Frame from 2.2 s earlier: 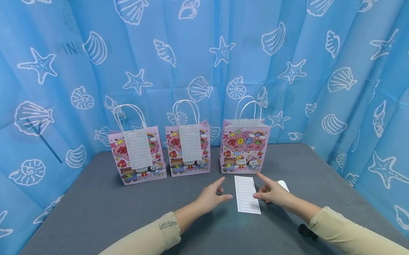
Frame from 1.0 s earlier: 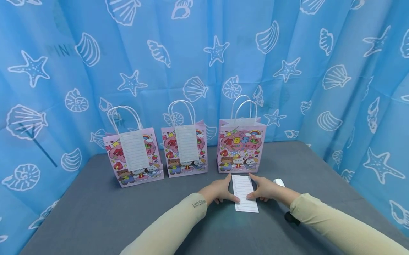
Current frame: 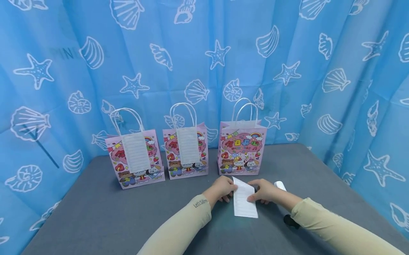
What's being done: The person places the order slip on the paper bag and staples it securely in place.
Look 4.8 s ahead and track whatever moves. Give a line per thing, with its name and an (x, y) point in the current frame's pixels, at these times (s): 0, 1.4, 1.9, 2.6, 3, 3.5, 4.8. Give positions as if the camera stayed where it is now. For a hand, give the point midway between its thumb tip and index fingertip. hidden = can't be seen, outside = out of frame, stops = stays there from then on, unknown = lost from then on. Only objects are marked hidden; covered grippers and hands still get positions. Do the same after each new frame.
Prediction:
white lined order slip: (244, 198) (247, 180) (247, 175) (245, 163) (244, 157) (244, 148) (244, 146)
left hand: (241, 189) (244, 174) (243, 170) (240, 156) (239, 146) (235, 123) (239, 131)
right hand: (251, 193) (259, 164) (259, 159) (259, 149) (258, 144) (258, 138) (255, 129)

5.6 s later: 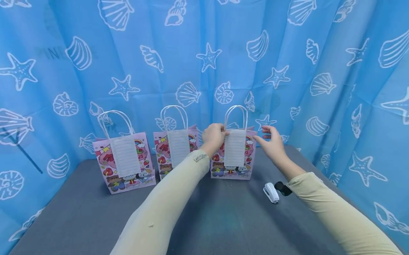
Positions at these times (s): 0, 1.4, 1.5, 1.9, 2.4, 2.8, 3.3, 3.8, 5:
small white stapler: (271, 193) (269, 179) (269, 177) (273, 171) (275, 165) (271, 159) (266, 152) (263, 148) (237, 127)
right hand: (263, 131) (272, 180) (273, 177) (274, 169) (273, 163) (273, 157) (270, 149) (267, 141) (238, 128)

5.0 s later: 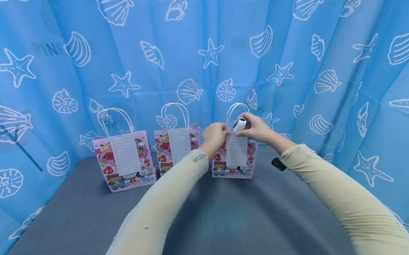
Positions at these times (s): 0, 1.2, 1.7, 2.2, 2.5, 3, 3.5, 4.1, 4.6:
small white stapler: (240, 126) (239, 125) (254, 115) (271, 129) (279, 137) (285, 150) (286, 161) (286, 170) (284, 178)
left hand: (233, 133) (234, 133) (233, 128) (221, 134) (211, 142) (197, 150) (182, 156) (179, 166) (175, 172)
right hand: (240, 127) (237, 128) (253, 115) (269, 127) (277, 135) (283, 147) (292, 157) (292, 165) (288, 173)

